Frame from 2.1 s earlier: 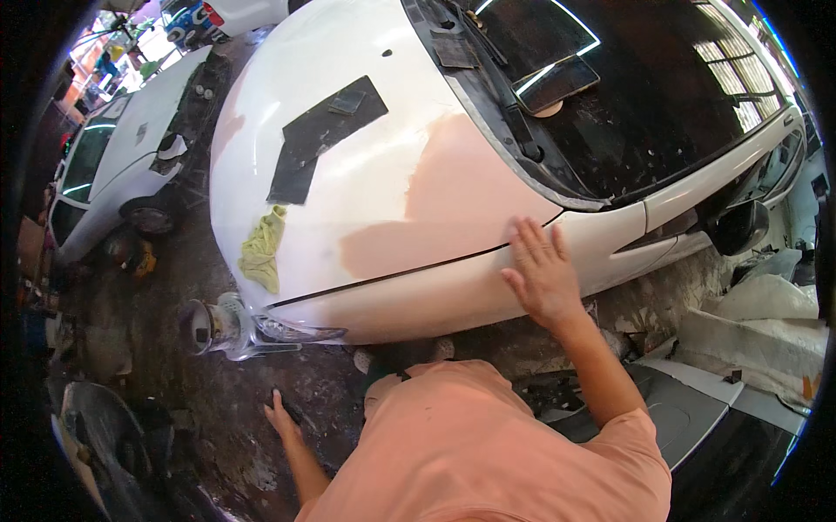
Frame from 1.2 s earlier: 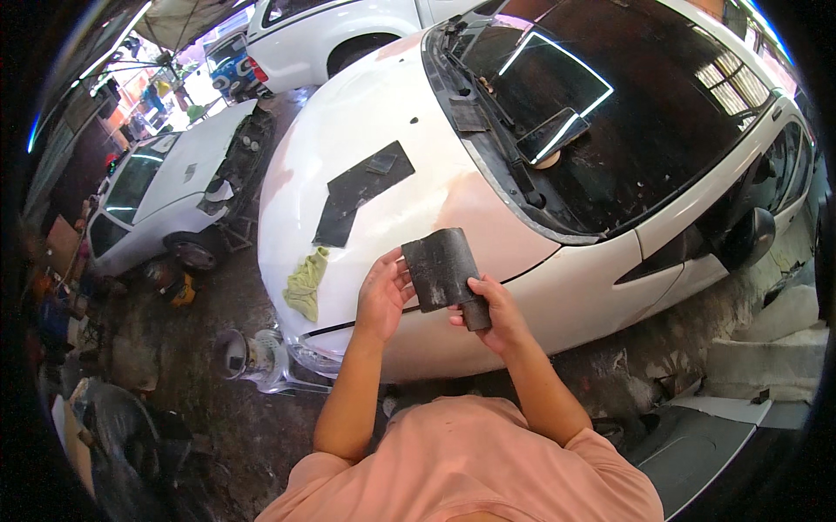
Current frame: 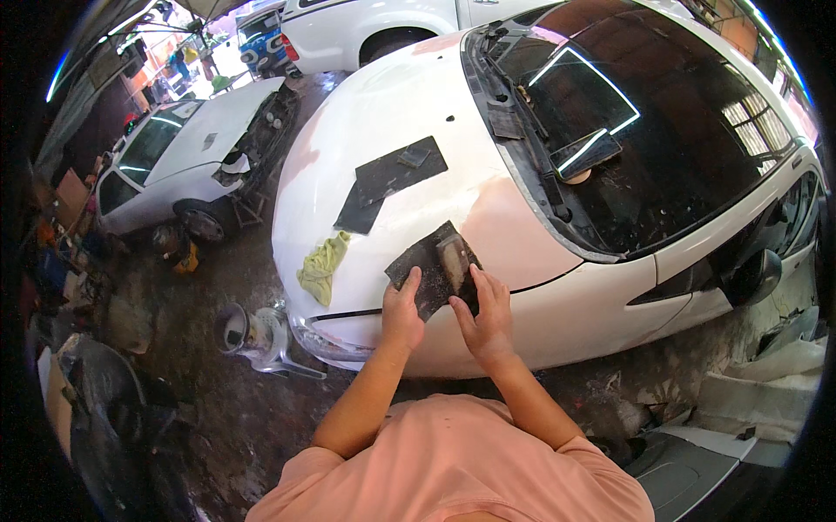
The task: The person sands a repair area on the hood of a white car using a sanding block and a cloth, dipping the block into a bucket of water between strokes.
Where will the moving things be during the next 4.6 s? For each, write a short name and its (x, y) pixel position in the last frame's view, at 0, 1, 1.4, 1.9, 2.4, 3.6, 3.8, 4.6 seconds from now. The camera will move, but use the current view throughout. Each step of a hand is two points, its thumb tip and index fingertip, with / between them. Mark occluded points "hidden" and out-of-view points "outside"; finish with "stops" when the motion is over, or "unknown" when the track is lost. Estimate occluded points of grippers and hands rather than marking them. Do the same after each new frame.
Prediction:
sanding block wrapped in black sandpaper: (440, 268) (430, 281) (420, 250) (505, 222) (507, 217) (521, 233) (516, 185) (519, 186)
yellow-green cloth: (323, 266) (323, 266) (323, 266) (323, 266) (335, 264) (415, 215) (417, 226) (415, 225)
left hand: (412, 265)/(424, 260) (416, 274)/(417, 264) (419, 250)/(426, 240) (371, 252)/(347, 225) (342, 295)/(335, 266) (438, 225)/(433, 212) (430, 246)/(426, 220) (425, 241)/(419, 215)
right hand: (454, 300)/(474, 266) (456, 272)/(455, 258) (433, 283)/(426, 246) (507, 241)/(511, 219) (506, 233)/(513, 214) (525, 245)/(521, 218) (521, 204)/(520, 183) (525, 206)/(522, 186)

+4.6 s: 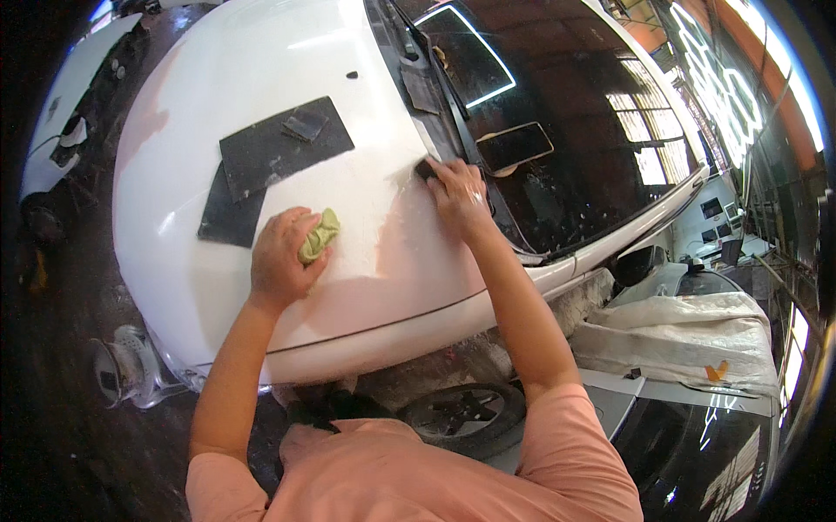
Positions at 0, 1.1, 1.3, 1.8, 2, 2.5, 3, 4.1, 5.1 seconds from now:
sanding block wrapped in black sandpaper: (428, 170) (433, 243) (404, 161) (402, 159) (423, 226) (419, 175) (419, 159) (427, 210) (429, 188)
yellow-green cloth: (317, 236) (303, 238) (323, 236) (324, 242) (306, 251) (312, 243) (377, 218) (355, 204) (327, 211)
left hand: (322, 248)/(313, 216) (300, 234)/(282, 206) (310, 228)/(293, 201) (305, 229)/(287, 202) (299, 234)/(280, 208) (321, 244)/(297, 198) (354, 232)/(351, 210) (334, 206)/(333, 184) (324, 223)/(318, 200)
right hand: (435, 194)/(431, 170) (445, 248)/(425, 232) (421, 191)/(409, 169) (413, 178)/(403, 160) (437, 234)/(422, 213) (432, 190)/(422, 167) (424, 184)/(424, 162) (427, 221)/(421, 197) (429, 201)/(433, 178)

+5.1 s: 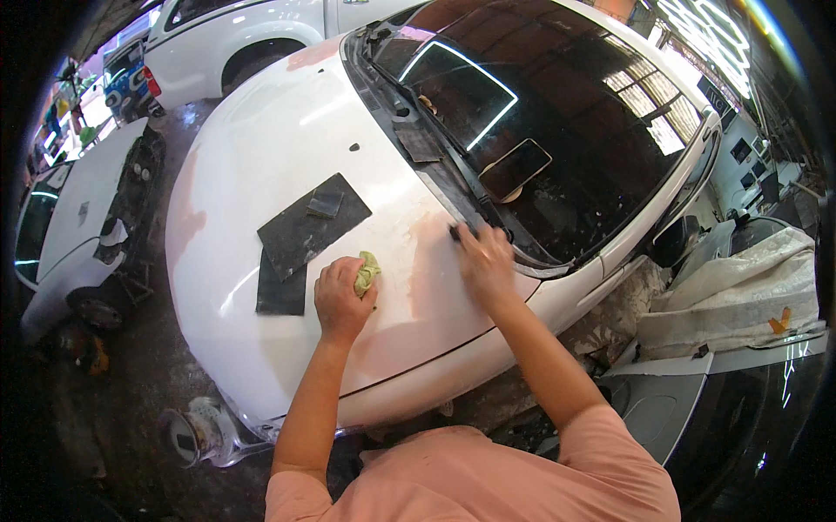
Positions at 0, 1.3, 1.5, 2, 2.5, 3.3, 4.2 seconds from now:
sanding block wrapped in black sandpaper: (458, 232) (426, 256) (426, 231) (431, 281) (434, 267) (426, 277) (445, 246)
yellow-green cloth: (366, 273) (374, 271) (377, 270) (369, 271) (375, 271) (400, 237) (423, 226)
left hand: (373, 281)/(363, 262) (377, 284)/(369, 259) (380, 283)/(372, 259) (376, 283)/(366, 260) (380, 283)/(370, 261) (415, 243)/(402, 232) (432, 234)/(423, 222)
right hand: (461, 243)/(460, 222) (442, 265)/(428, 246) (439, 250)/(428, 231) (445, 284)/(431, 267) (448, 274)/(436, 256) (437, 283)/(428, 267) (448, 253)/(444, 236)

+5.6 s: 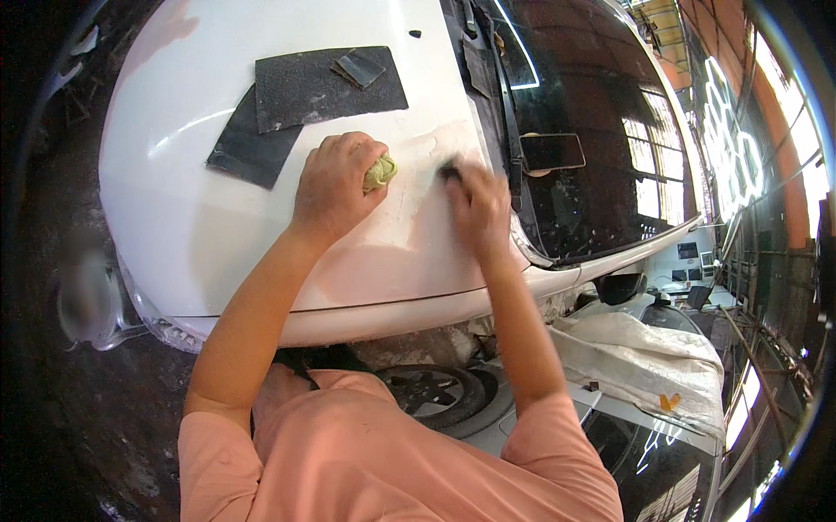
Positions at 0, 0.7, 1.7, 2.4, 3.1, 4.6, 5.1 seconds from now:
sanding block wrapped in black sandpaper: (451, 172) (453, 233) (496, 254) (429, 251) (462, 254) (413, 221) (419, 227)
yellow-green cloth: (379, 171) (372, 169) (353, 157) (346, 159) (363, 159) (360, 166) (349, 174)
left hand: (377, 183)/(381, 149) (373, 182)/(372, 145) (354, 165)/(353, 135) (349, 168)/(349, 137) (362, 167)/(361, 137) (370, 187)/(365, 139) (355, 212)/(362, 149)
right hand: (450, 195)/(456, 171) (458, 249)/(445, 227) (499, 262)/(486, 250) (454, 266)/(436, 255) (472, 262)/(455, 251) (435, 237)/(416, 220) (424, 236)/(416, 215)

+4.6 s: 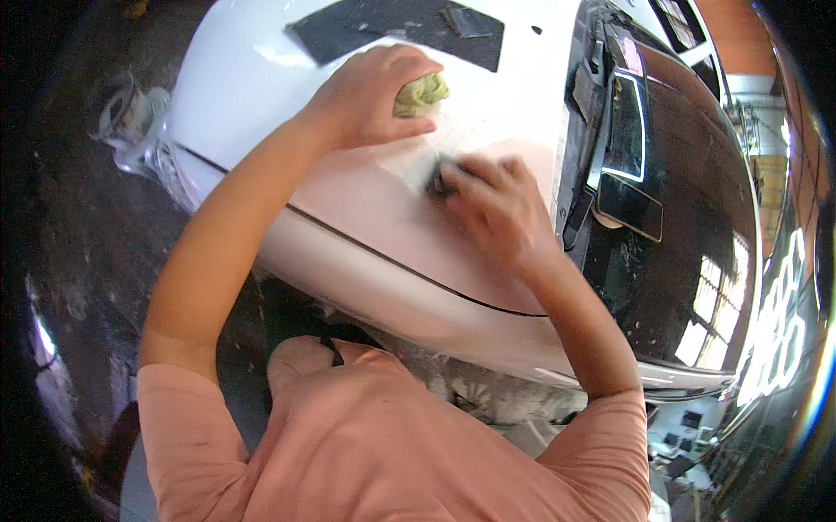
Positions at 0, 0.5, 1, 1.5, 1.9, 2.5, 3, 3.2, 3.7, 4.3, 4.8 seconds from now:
sanding block wrapped in black sandpaper: (445, 179) (448, 189) (488, 176) (498, 247) (502, 163) (495, 169) (499, 166) (463, 194) (519, 164) (451, 176) (505, 183)
yellow-green cloth: (421, 94) (409, 96) (485, 122) (601, 227) (474, 111) (439, 98) (438, 95) (435, 92) (440, 95) (439, 75) (432, 60)
left hand: (421, 123)/(438, 68) (391, 140)/(432, 80) (475, 132)/(484, 116) (565, 214)/(574, 193) (466, 131)/(490, 111) (427, 128)/(454, 93) (425, 126)/(452, 89) (422, 129)/(453, 90) (426, 131)/(456, 93) (430, 105)/(455, 69) (464, 176)/(482, 178)
right hand: (460, 213)/(448, 178) (448, 203)/(452, 173) (480, 188)/(493, 160) (470, 189)/(487, 171) (485, 184)/(503, 164) (481, 195)/(496, 165) (482, 192)/(499, 167) (463, 211)/(481, 183) (501, 190)/(519, 163) (448, 198)/(467, 170) (486, 186)/(524, 189)

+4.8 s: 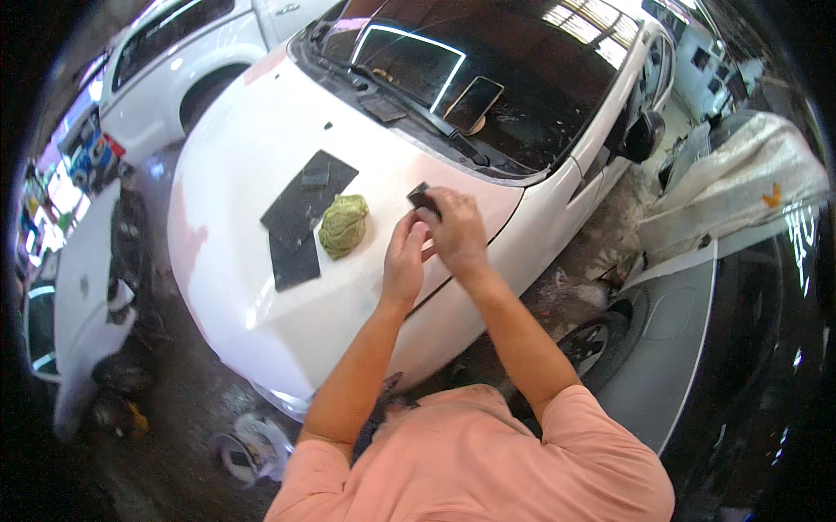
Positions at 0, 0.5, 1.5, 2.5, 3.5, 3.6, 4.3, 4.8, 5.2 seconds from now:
sanding block wrapped in black sandpaper: (425, 201) (350, 234) (374, 234) (442, 227) (428, 234) (472, 203) (447, 229) (439, 234) (462, 219)
yellow-green cloth: (344, 226) (344, 226) (430, 221) (548, 153) (542, 153) (534, 150) stops
left hand: (414, 223)/(418, 211) (355, 223)/(352, 224) (380, 241)/(368, 222) (445, 232)/(447, 213) (441, 234)/(448, 216) (470, 212)/(473, 195) (449, 231)/(459, 213) (440, 237)/(454, 219) (466, 223)/(472, 206)
right hand: (423, 212)/(431, 191) (380, 261)/(382, 205) (430, 246)/(427, 224) (538, 139)/(548, 144) (534, 145)/(552, 143) (528, 143)/(545, 141) stops

